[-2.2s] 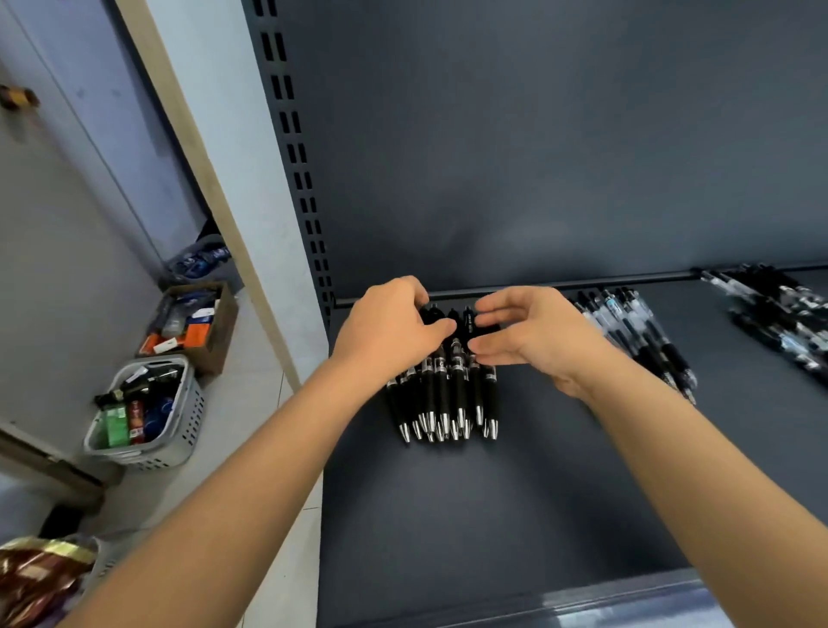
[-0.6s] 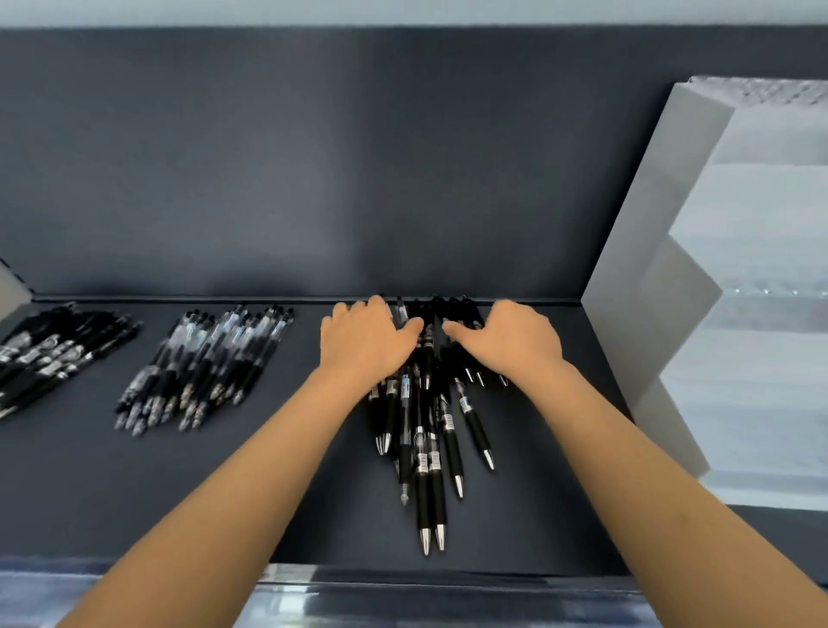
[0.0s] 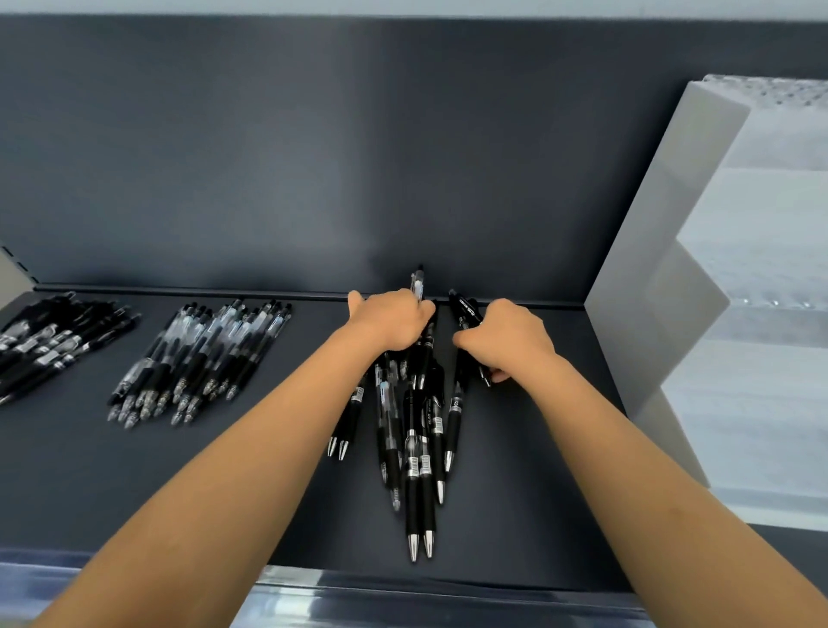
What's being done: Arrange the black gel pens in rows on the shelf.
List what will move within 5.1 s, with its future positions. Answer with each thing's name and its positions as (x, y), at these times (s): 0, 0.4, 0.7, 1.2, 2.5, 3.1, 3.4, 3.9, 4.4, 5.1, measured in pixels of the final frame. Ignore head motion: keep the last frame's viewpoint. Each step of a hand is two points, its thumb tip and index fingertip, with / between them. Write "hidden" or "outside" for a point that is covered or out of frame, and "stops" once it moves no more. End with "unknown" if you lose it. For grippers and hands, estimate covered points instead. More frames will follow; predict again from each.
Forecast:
small bunch of black gel pens: (474, 334) (516, 340) (483, 328) (230, 336) (171, 325) (75, 344) hidden hidden hidden hidden
small bunch of transparent gel pens: (418, 317) (423, 289) (446, 315) (215, 314) hidden hidden hidden hidden hidden hidden
left hand: (416, 294)/(403, 318) (436, 239)/(428, 258) (468, 287)/(452, 316) (215, 252)/(209, 310) (171, 268)/(152, 304) (62, 296)/(10, 310) (44, 281)/(29, 298) (249, 343)/(265, 300) (406, 371)/(375, 350) (411, 365)/(383, 388)
right hand: (463, 337)/(477, 346) (494, 335)/(495, 351) (464, 312)/(434, 324) (196, 287)/(178, 319) (152, 304)/(138, 309) (61, 310)/(88, 329) (55, 303)/(69, 311) (315, 344)/(355, 318) (466, 335)/(490, 357) (446, 414)/(482, 419)

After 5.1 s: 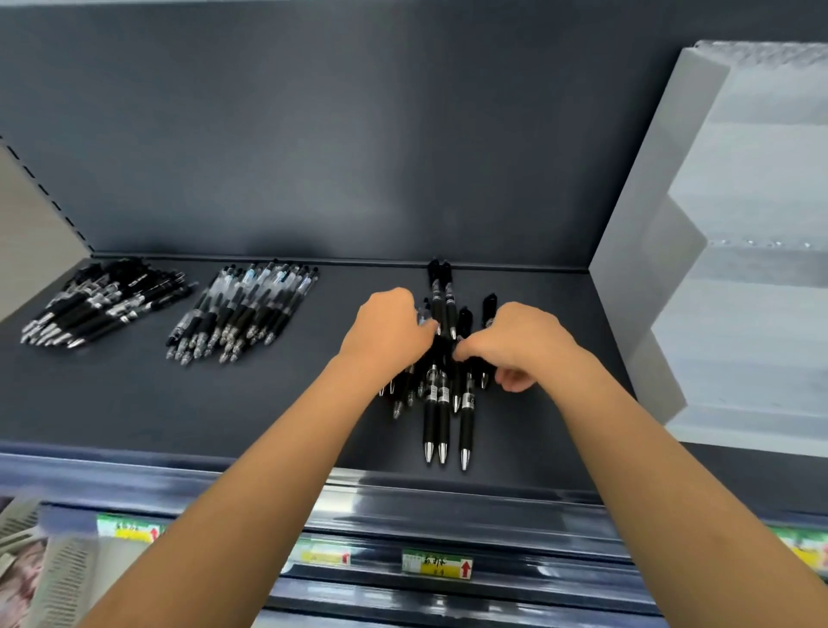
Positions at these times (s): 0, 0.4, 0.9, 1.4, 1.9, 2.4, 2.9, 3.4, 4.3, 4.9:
transparent gel pen: hidden hidden (409, 352) (446, 310) (279, 271) (225, 273) hidden hidden hidden hidden
bunch of mostly black gel pens: (486, 339) (501, 318) (490, 332) (467, 309) (295, 291) (263, 298) (278, 295) (275, 295) (288, 294) (152, 314)
left hand: (427, 316)/(401, 332) (421, 319)/(418, 324) (419, 296)/(408, 308) (448, 266)/(440, 295) (287, 231)/(287, 264) (236, 247)/(220, 265) (259, 235)/(240, 230) (260, 246)/(253, 273) (270, 249)/(247, 273) (130, 249)/(112, 256)
right hand: (457, 355)/(489, 360) (471, 334)/(501, 342) (469, 325)/(486, 340) (449, 275)/(425, 292) (281, 219)/(253, 274) (250, 245)/(243, 279) (260, 234)/(260, 267) (268, 222)/(255, 255) (268, 253)/(260, 271) (125, 256)/(129, 287)

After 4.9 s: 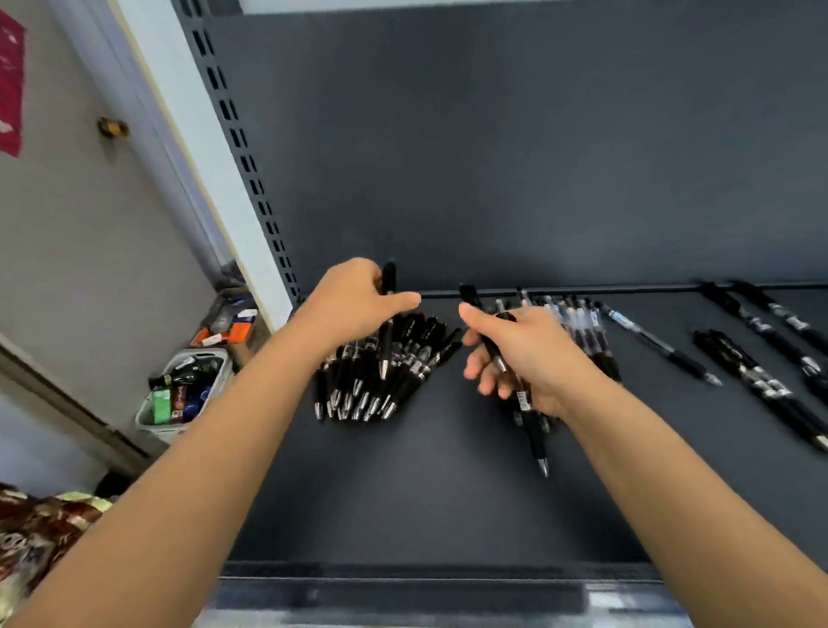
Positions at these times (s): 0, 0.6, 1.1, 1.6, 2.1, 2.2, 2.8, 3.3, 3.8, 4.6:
pile of black gel pens: (375, 366) (375, 366) (382, 381) (372, 382) (368, 363) stops
bunch of mostly black gel pens: (512, 375) (478, 395) (446, 361) hidden hidden hidden hidden hidden hidden hidden
pair of black gel pens: (761, 385) (761, 385) (761, 385) (761, 385) (761, 385) (761, 385) (761, 385) (773, 403) (782, 345) (499, 325)
pair of black gel pens: (774, 320) (774, 320) (774, 320) (774, 320) (774, 320) (774, 320) (774, 320) (762, 321) (800, 286) (511, 334)
left hand: (417, 293)/(383, 302) (402, 310)/(387, 301) (410, 311)/(394, 294) (403, 307)/(391, 289) (539, 296)/(514, 289) (605, 304)/(586, 296) (679, 339)/(654, 336) (776, 357)/(720, 338) (765, 302)/(786, 313) (506, 204)/(493, 248)
right hand: (459, 305)/(466, 342) (445, 331)/(444, 337) (429, 340)/(471, 306) (411, 330)/(414, 299) (621, 316)/(627, 295) (695, 326)/(703, 318) (817, 337)/(791, 322) (777, 342)/(784, 326) (800, 308)/(820, 317) (510, 249)/(456, 289)

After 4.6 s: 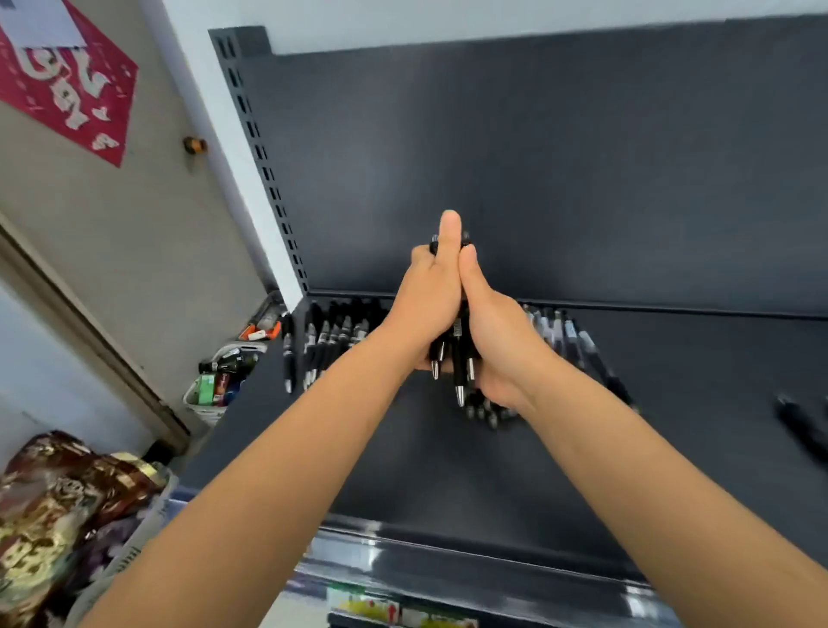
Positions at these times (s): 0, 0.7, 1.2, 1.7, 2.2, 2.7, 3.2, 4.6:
pair of black gel pens: (442, 317) (339, 329) hidden hidden hidden hidden hidden hidden
pair of black gel pens: (463, 330) (400, 320) (401, 338) (378, 353) hidden hidden hidden hidden
pair of black gel pens: (805, 427) (805, 427) (805, 427) (805, 427) (805, 427) (805, 427) outside (393, 340)
left hand: (455, 211)/(460, 253) (363, 323)/(351, 299) (364, 310)/(357, 290) (368, 301)/(368, 285) (401, 305)/(402, 296) (784, 426)/(747, 390) outside (382, 287)/(373, 283)
right hand: (456, 251)/(415, 285) (381, 302)/(381, 312) (383, 328)/(391, 330) (382, 308)/(391, 314) (421, 307)/(427, 297) (808, 419)/outside outside (396, 317)/(403, 300)

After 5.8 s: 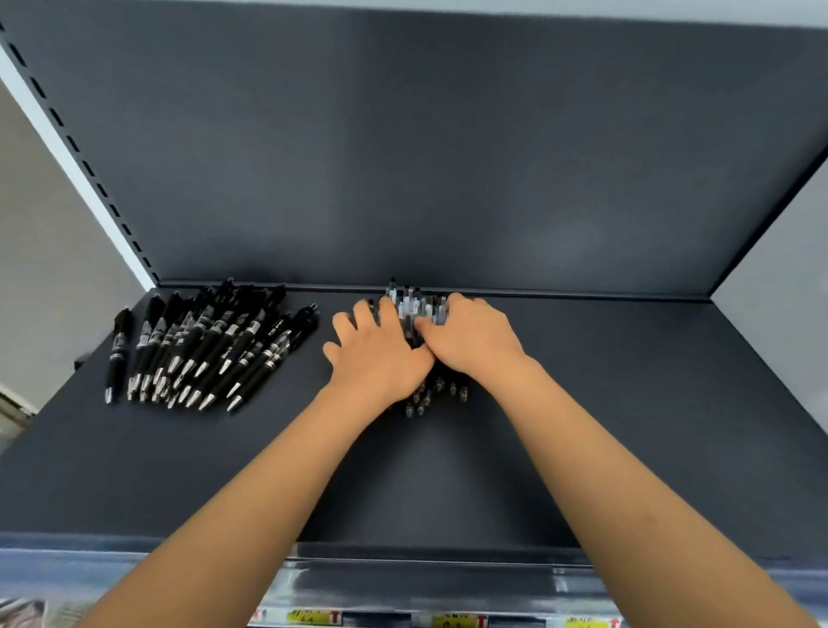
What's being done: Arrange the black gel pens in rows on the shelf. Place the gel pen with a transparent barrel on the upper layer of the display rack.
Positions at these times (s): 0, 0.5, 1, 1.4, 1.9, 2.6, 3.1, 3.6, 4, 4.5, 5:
pile of transparent gel pens: (424, 344) (443, 349) (439, 351) (469, 346) (470, 351) (457, 350) (441, 328) stops
bunch of transparent gel pens: hidden hidden hidden hidden hidden (513, 349) (545, 332) (769, 371) outside outside outside
left hand: (426, 336)/(386, 296) (475, 354)/(422, 298) (437, 339)/(420, 299) (472, 342)/(452, 300) (445, 317)/(418, 302) (445, 310)/(400, 319) (440, 299)/(392, 281) (762, 307)/(750, 333) outside outside outside
right hand: (421, 313)/(446, 310) (458, 309)/(471, 310) (450, 321)/(454, 295) (482, 329)/(486, 298) (523, 314)/(535, 308) (484, 339)/(510, 335) (520, 322)/(523, 330) (729, 328)/(698, 338) outside outside outside

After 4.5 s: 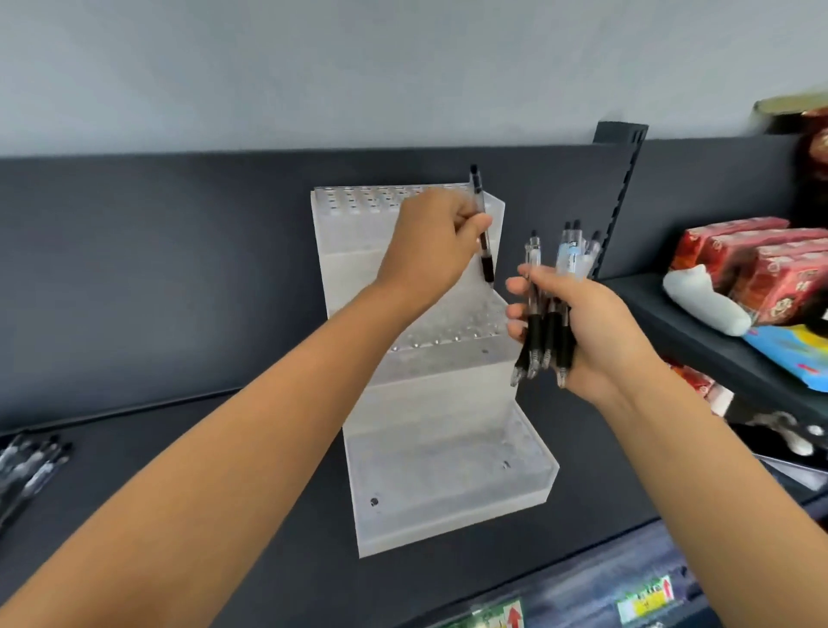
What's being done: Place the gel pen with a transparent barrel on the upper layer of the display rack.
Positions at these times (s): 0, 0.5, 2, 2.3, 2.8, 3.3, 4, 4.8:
bunch of transparent gel pens: (552, 308) (572, 294) (575, 330) (577, 324) (564, 336) (582, 335) (542, 295) (562, 290)
transparent gel pen: (481, 227) (491, 264) (507, 267) stops
transparent gel pen: hidden hidden (477, 231) (472, 250) (477, 265) stops
transparent gel pen: hidden hidden hidden (552, 288) (525, 291) (448, 223) (453, 266) (456, 265)
left hand: (481, 218)/(464, 238) (491, 255)/(468, 271) (491, 207)/(469, 212) (486, 234)/(458, 239) (549, 242)/(506, 279) (446, 199)/(442, 179) (460, 240)/(452, 244) (467, 240)/(423, 271)
right hand: (525, 269)/(513, 271) (545, 249)/(529, 255) (545, 276)/(543, 277) (545, 264)/(528, 273) (522, 279)/(507, 280) (540, 252)/(571, 301) (498, 257)/(498, 268) (542, 210)/(518, 255)

